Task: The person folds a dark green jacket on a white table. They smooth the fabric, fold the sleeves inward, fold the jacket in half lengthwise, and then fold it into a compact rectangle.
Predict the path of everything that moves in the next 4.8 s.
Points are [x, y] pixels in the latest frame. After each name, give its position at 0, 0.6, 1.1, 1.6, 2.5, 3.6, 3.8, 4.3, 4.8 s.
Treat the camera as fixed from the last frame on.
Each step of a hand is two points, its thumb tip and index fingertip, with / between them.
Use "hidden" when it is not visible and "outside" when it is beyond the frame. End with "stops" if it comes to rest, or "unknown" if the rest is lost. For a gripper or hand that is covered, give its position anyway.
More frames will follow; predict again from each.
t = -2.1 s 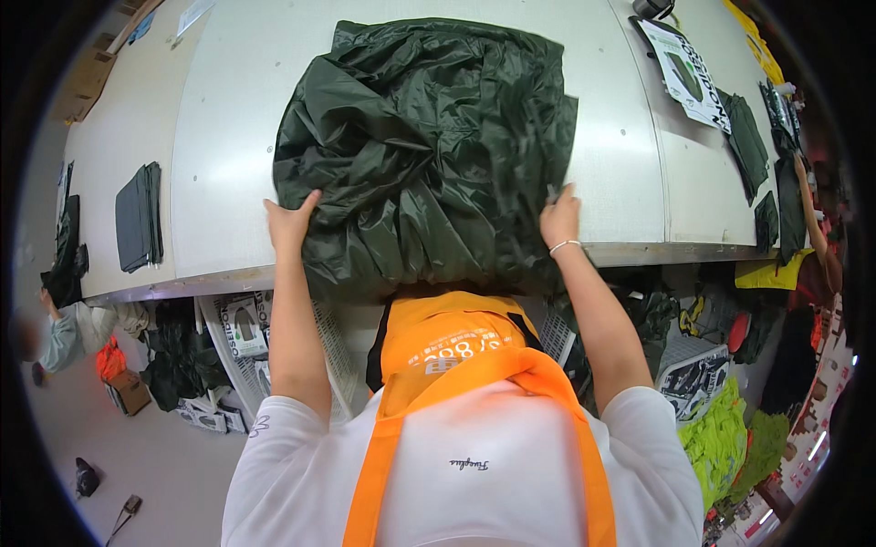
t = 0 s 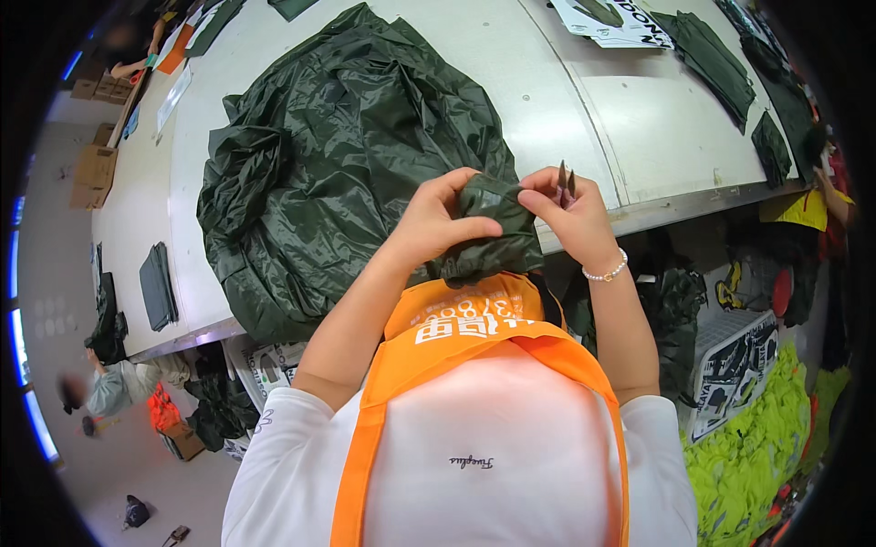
small thread snips: [564, 186] [571, 193] [545, 189] [522, 194] [575, 177] [564, 236] [561, 233] [575, 211] [584, 197]
left hand: [499, 230]/[496, 190] [507, 213]/[502, 201] [503, 195]/[503, 189] [491, 179]/[491, 179] [410, 269]/[397, 242] [493, 213]/[490, 201] [499, 220]/[493, 209] [507, 225]/[495, 216] [518, 230]/[497, 221]
right hand: [519, 197]/[518, 188] [523, 195]/[524, 191] [514, 184]/[517, 183] [517, 202]/[527, 191] [544, 186]/[544, 179] [526, 232]/[528, 214] [529, 223]/[532, 213] [541, 213]/[540, 219] [552, 199]/[545, 205]

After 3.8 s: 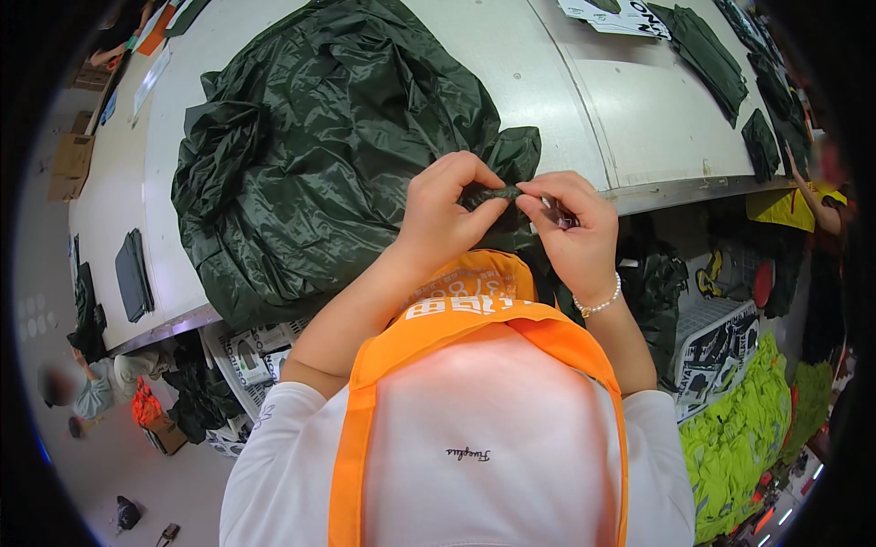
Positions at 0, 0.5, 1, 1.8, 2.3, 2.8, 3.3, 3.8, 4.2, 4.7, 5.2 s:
dark green jacket: [339, 157] [343, 158] [344, 157] [344, 158] [340, 159] [346, 154] [344, 155] [360, 153] [360, 150] stops
small thread snips: [558, 212] [573, 190] [582, 176] [560, 203] [555, 206] [558, 196] [613, 155] [664, 176] [638, 193] [590, 189] [600, 128]
left hand: [493, 196]/[487, 185] [500, 202]/[489, 193] [512, 208]/[491, 197] [505, 199]/[502, 185] [510, 203]/[509, 189] [519, 216]/[518, 185] [540, 234]/[527, 177] [497, 181]/[487, 177] [503, 160]/[497, 150] [523, 182]/[516, 173] [527, 262]/[530, 234]
right hand: [526, 200]/[528, 190] [537, 191]/[535, 197] [549, 177]/[540, 182] [555, 210]/[560, 204] [542, 210]/[553, 201] [530, 217]/[535, 174] [573, 168]/[586, 162] [640, 162]/[652, 173] [605, 175]/[628, 183] [593, 198]/[598, 189] [595, 139]/[602, 130]

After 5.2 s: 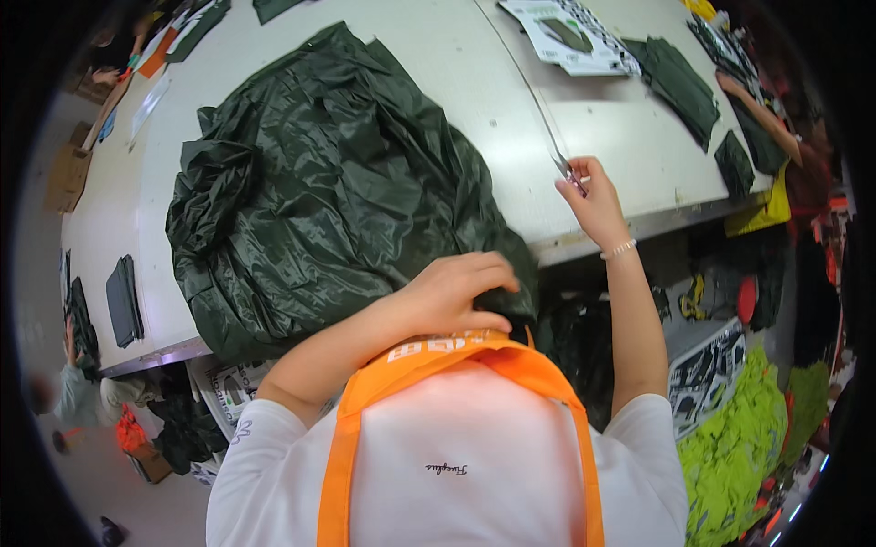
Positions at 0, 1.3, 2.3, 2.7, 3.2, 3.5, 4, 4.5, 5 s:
dark green jacket: [342, 198] [285, 392] [178, 410] [200, 158] [277, 166] [300, 173] stops
small thread snips: [569, 174] [614, 161] stops
left hand: [498, 305]/[500, 279] [173, 546]/[183, 534] unknown
right hand: [565, 185]/[571, 175] [321, 246]/[318, 227] unknown

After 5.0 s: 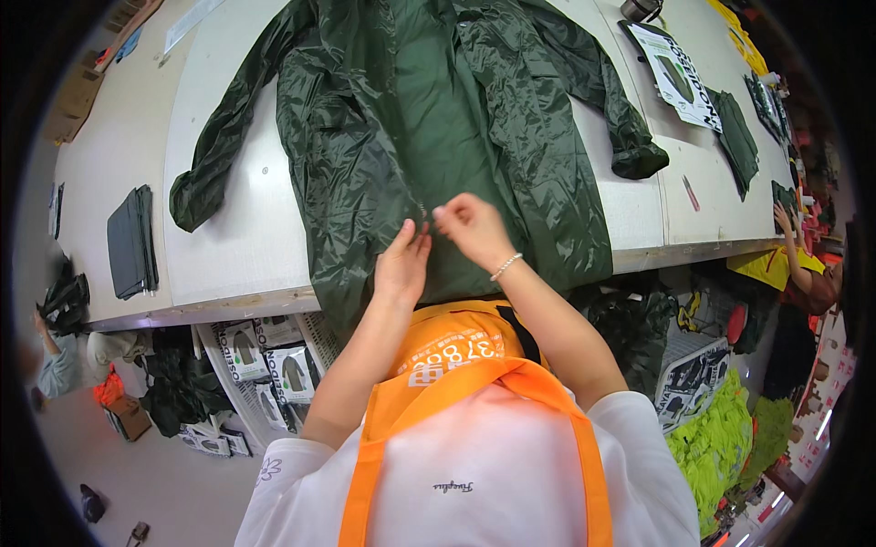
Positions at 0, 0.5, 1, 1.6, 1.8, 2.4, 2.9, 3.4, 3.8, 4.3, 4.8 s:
dark green jacket: [438, 130] [450, 139] [436, 146] [435, 144] [436, 145] [441, 149] [435, 137] [420, 177] [427, 170] [430, 152] [443, 142]
left hand: [407, 223]/[413, 224] [412, 224]/[417, 226] [469, 219]/[468, 220] [477, 222]/[474, 228] [478, 226]/[477, 229] [469, 236]/[470, 239] [460, 278]/[458, 276] [472, 364]/[456, 357] [431, 259]/[422, 263] [404, 69]/[411, 63] [387, 13]/[372, 35]
right hand: [445, 210]/[456, 204] [589, 155]/[589, 169] [489, 224]/[498, 247] [478, 243]/[481, 247] [482, 247]/[482, 252] [484, 244]/[484, 243] [478, 257]/[474, 252] [430, 48]/[429, 45] [428, 93]/[427, 89] [437, 100]/[432, 99] [470, 8]/[485, 4]

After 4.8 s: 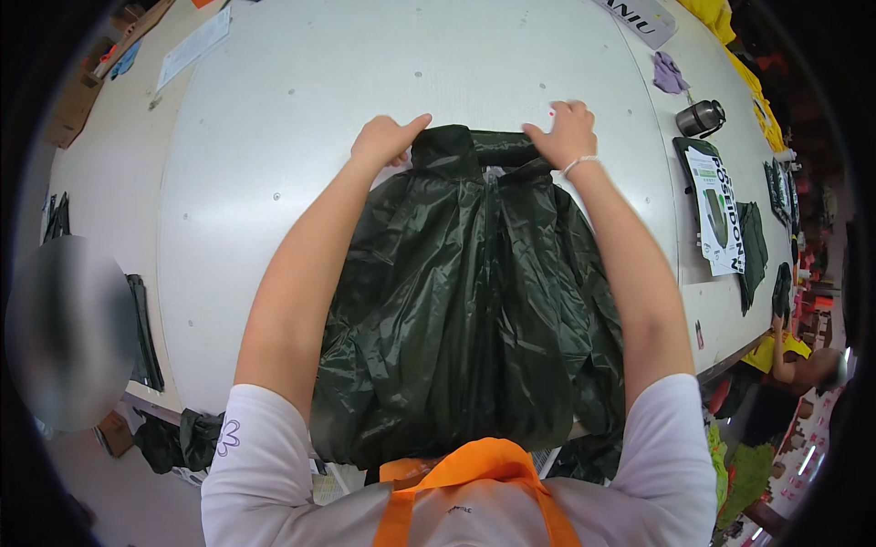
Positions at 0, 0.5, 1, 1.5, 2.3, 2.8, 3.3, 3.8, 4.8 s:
dark green jacket: [472, 294] [461, 289] [464, 285] [460, 283] [466, 312] [461, 316] [455, 331] stops
left hand: [426, 123]/[404, 150] [432, 110]/[420, 95] [461, 195]/[440, 202] [462, 196]/[455, 207] [460, 291]/[452, 303] [459, 290]/[463, 296] [338, 378]/[310, 361] [305, 351]/[285, 373] [226, 284]/[224, 297]
right hand: [531, 133]/[548, 126] [511, 131]/[528, 118] [477, 203]/[479, 195] [470, 202]/[470, 197] [474, 311]/[475, 301] [468, 313]/[466, 302] [579, 368]/[575, 392] [571, 345]/[538, 353] [649, 280]/[660, 290]

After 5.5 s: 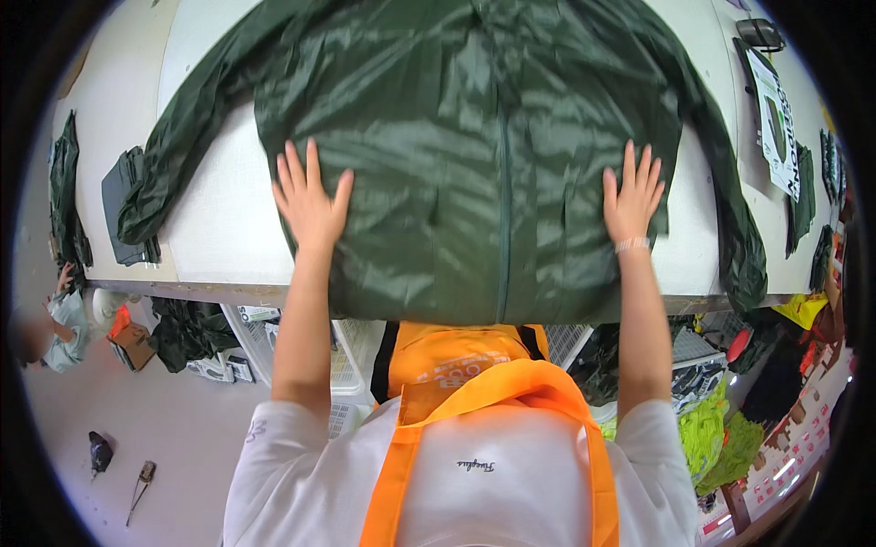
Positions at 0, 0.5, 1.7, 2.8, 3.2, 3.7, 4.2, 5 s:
dark green jacket: [472, 137] [477, 110] [481, 113] [481, 134] [492, 143] [507, 136] [514, 105] [520, 123]
left hand: [350, 175]/[311, 142] [471, 69]/[452, 65] [488, 199]/[466, 212] [475, 210]/[466, 164] [500, 266]/[472, 262] [496, 263]/[484, 280] [485, 261]/[478, 277] [480, 257]/[465, 259]
right hand: [607, 172]/[631, 145] [511, 81]/[520, 72] [512, 209]/[517, 203] [569, 187]/[601, 156] [525, 270]/[535, 266] [508, 281]/[509, 280] [487, 289]/[496, 283] [483, 289]/[495, 283]

